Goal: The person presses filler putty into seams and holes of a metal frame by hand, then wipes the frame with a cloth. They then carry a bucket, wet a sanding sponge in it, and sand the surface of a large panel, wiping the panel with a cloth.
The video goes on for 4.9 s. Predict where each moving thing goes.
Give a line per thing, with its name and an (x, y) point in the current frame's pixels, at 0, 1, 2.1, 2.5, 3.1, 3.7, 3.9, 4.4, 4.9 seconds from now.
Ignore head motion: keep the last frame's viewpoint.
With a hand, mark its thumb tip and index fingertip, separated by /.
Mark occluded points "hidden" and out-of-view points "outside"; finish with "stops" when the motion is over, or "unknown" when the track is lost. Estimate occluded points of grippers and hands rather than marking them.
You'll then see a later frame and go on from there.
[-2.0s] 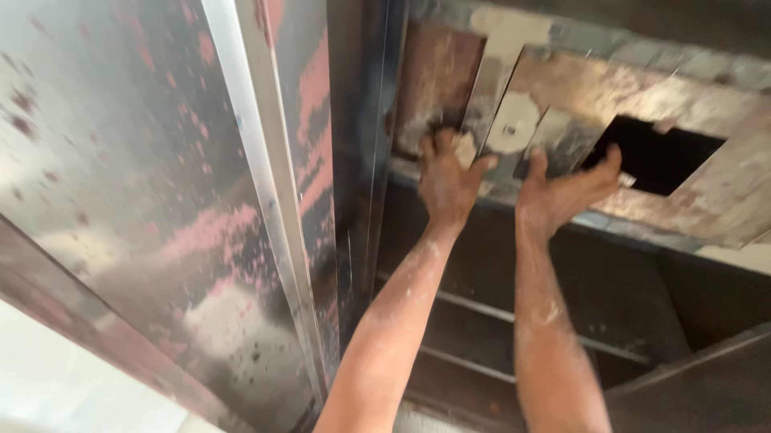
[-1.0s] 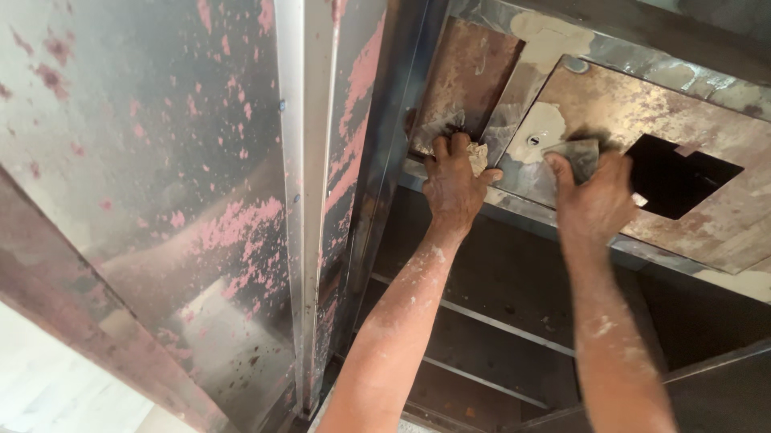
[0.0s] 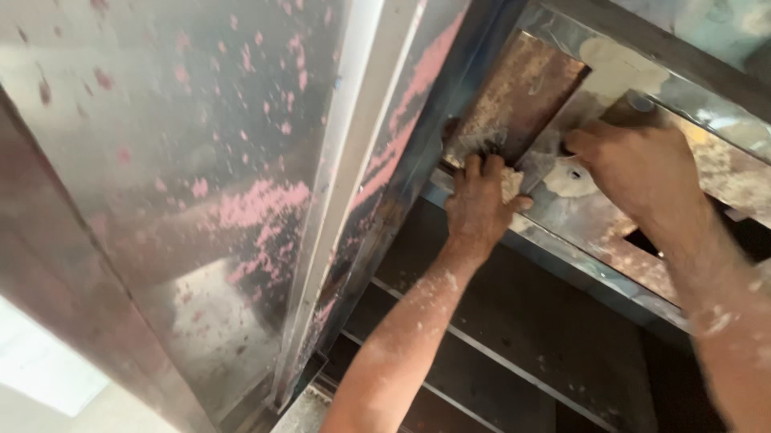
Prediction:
grey sandpaper piece: (608, 126) hidden hidden hidden (624, 167) (596, 184) (608, 173) (628, 181) (587, 219)
crumpled beige cloth: (510, 183) (510, 187) (508, 189) (505, 191) (506, 191) (498, 190) (497, 190) (497, 195) (504, 201)
left hand: (530, 203)/(499, 165) (534, 211)/(502, 168) (529, 211)/(495, 172) (529, 215)/(495, 171) (525, 211)/(492, 166) (522, 213)/(489, 170) (521, 214)/(489, 172) (522, 219)/(490, 177) (527, 223)/(496, 183)
right hand: (609, 159)/(596, 146) (589, 154)/(574, 140) (592, 167)/(588, 158) (604, 167)/(617, 166) (601, 191)/(616, 194) (588, 178)/(605, 201) (592, 185)/(600, 205) (586, 196)/(605, 214) (582, 211)/(590, 231)

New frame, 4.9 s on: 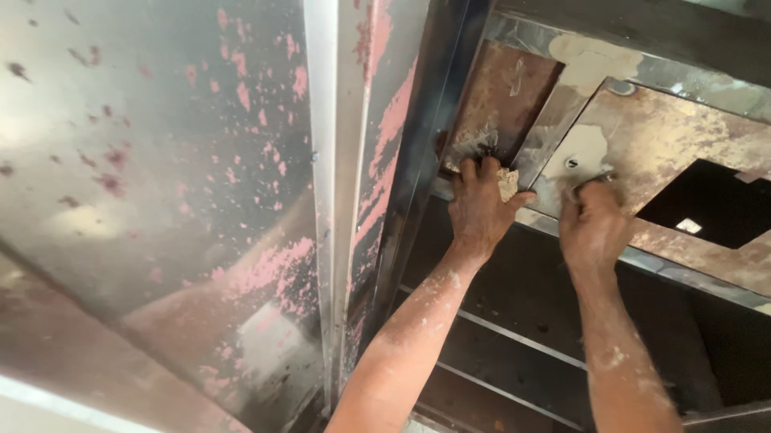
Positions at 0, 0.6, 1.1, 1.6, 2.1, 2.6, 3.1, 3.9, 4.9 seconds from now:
grey sandpaper piece: (590, 184) (579, 184) (641, 161) (637, 124) (584, 119) hidden hidden hidden hidden
left hand: (533, 199)/(496, 167) (529, 200)/(502, 167) (536, 202)/(504, 166) (532, 202)/(501, 166) (522, 195)/(490, 155) (522, 197)/(489, 158) (524, 195)/(491, 154) stops
right hand: (584, 177)/(595, 195) (597, 176)/(598, 184) (658, 168)/(661, 178) (588, 159)/(615, 148) (587, 140)/(594, 140) (575, 132)/(563, 126) (561, 148)/(544, 152) (579, 111)/(577, 117) (595, 122)/(608, 119)

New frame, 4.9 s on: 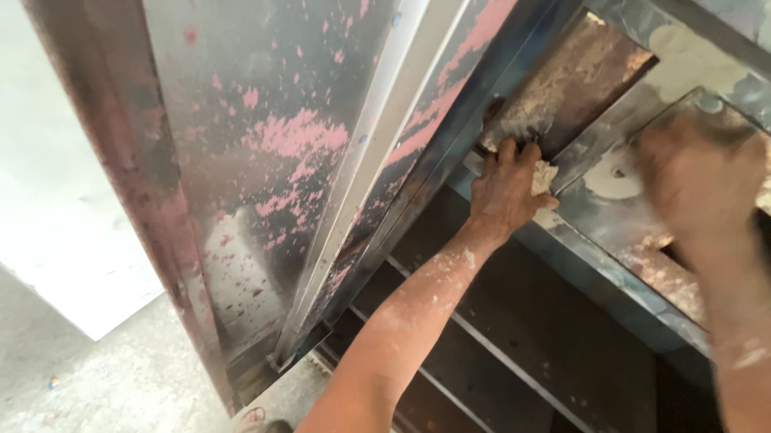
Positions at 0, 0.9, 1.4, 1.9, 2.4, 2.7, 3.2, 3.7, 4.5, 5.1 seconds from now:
grey sandpaper piece: hidden hidden hidden (656, 195) (645, 211) (562, 269) (502, 321) (491, 359) (554, 199) (551, 201)
crumpled beige cloth: (542, 177) (540, 175) (537, 177) (536, 180) (539, 193) (531, 187) (572, 193) (541, 269) (708, 117) (711, 120)
left hand: (553, 204)/(534, 150) (553, 204)/(533, 152) (551, 203)/(532, 153) (550, 209)/(531, 161) (552, 216)/(534, 176) (550, 202)/(533, 165) (604, 210)/(586, 164) (540, 258)/(564, 261) (667, 104)/(739, 84) (662, 114)/(751, 87)
right hand: (653, 152)/(667, 153) (642, 158)/(656, 155) (692, 177)/(691, 187) (657, 205)/(664, 221) (631, 220)/(635, 229) (580, 249)/(582, 246) (513, 301)/(511, 298) (493, 360)/(507, 355) (549, 232)/(559, 200) (546, 239)/(554, 211)

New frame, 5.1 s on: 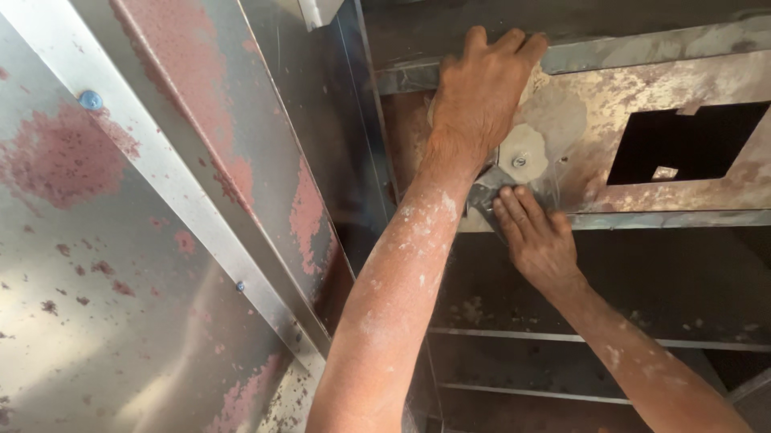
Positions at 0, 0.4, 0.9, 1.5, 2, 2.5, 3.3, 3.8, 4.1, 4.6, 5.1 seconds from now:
grey sandpaper piece: (495, 196) (495, 167) (511, 144) (529, 127) (495, 244) (503, 191) (507, 187) (509, 185) (519, 187) (585, 95) (523, 171)
crumpled beige cloth: (536, 72) (537, 69) (538, 66) (540, 62) (551, 54) (548, 50) (544, 61) (548, 58) (551, 56) (548, 50) (548, 42)
left hand: (503, 92)/(537, 36) (504, 83)/(547, 31) (526, 90)/(530, 44) (561, 87)/(531, 41) (546, 90)/(537, 35) (543, 83)/(535, 31) (551, 82)/(540, 33) (548, 89)/(534, 43) (552, 83)/(539, 41) (549, 73)/(540, 40) (573, 54)/(542, 32)
right hand: (517, 226)/(503, 203) (501, 199)/(493, 171) (462, 161)/(497, 132) (443, 151)/(469, 121) (502, 252)/(516, 230) (472, 226)/(465, 200) (481, 207)/(480, 179) (482, 199)/(507, 169) (496, 196)/(520, 155) (521, 151)/(579, 113) (490, 195)/(509, 154)

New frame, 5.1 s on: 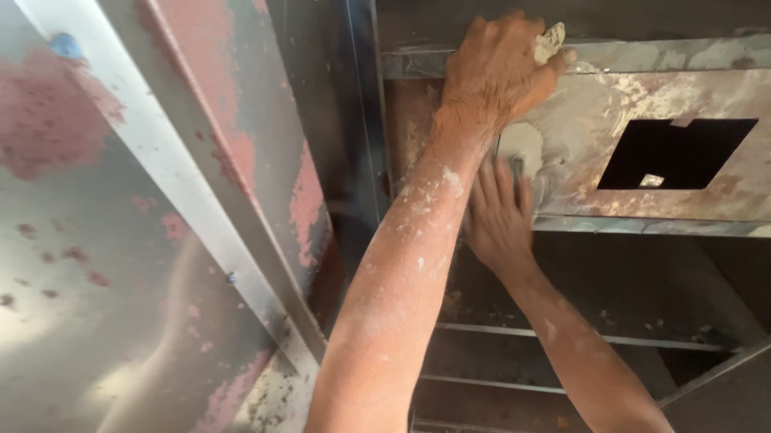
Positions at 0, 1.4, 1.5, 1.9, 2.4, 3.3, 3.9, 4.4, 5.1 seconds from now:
grey sandpaper piece: (511, 171) (535, 144) (605, 100) (534, 132) (535, 133) (590, 86) (574, 126) (533, 186) hidden
crumpled beige cloth: (549, 43) (560, 48) (563, 46) (556, 48) (555, 53) (560, 54) (560, 53) (552, 60) (562, 60)
left hand: (573, 58)/(543, 32) (550, 63)/(552, 31) (553, 59)/(554, 24) (543, 70)/(551, 36) (535, 72)/(554, 25) (537, 68)/(554, 29) (541, 73)/(561, 26) (546, 78)/(556, 26) (547, 74)/(563, 23)
right hand: (477, 193)/(499, 153) (535, 187)/(523, 151) (554, 160)/(545, 122) (537, 174)/(520, 143) (537, 177)/(518, 145) (559, 157)/(542, 126) (565, 181)/(553, 139) (499, 211)/(528, 169) (457, 228)/(474, 187)

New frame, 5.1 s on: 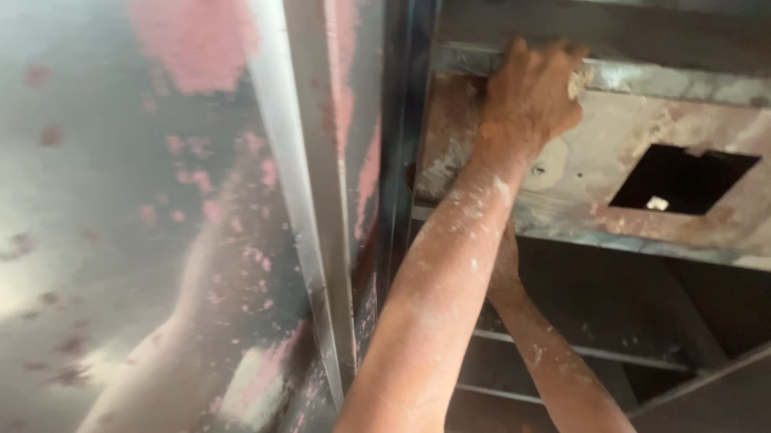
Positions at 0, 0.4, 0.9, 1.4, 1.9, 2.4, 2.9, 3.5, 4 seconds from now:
grey sandpaper piece: hidden hidden (517, 203) (582, 130) (568, 137) (556, 145) (569, 120) (490, 245) (432, 228)
crumpled beige cloth: (578, 82) (572, 85) (562, 84) (559, 78) (561, 80) (554, 69) (543, 72) (492, 290) (524, 253)
left hand: (563, 93)/(584, 48) (554, 99)/(578, 51) (553, 99)/(570, 53) (553, 91)/(565, 52) (545, 87)/(566, 50) (536, 94)/(544, 58) (544, 90)/(550, 33) (498, 277)/(475, 252) (445, 241)/(451, 224)
right hand: (456, 231)/(477, 192) (453, 232)/(478, 199) (465, 190)/(493, 155) (526, 153)/(576, 146) (574, 184)/(543, 149) (550, 171)/(529, 149) (565, 169)/(544, 139) (512, 255)/(512, 252) (538, 225)/(540, 206)

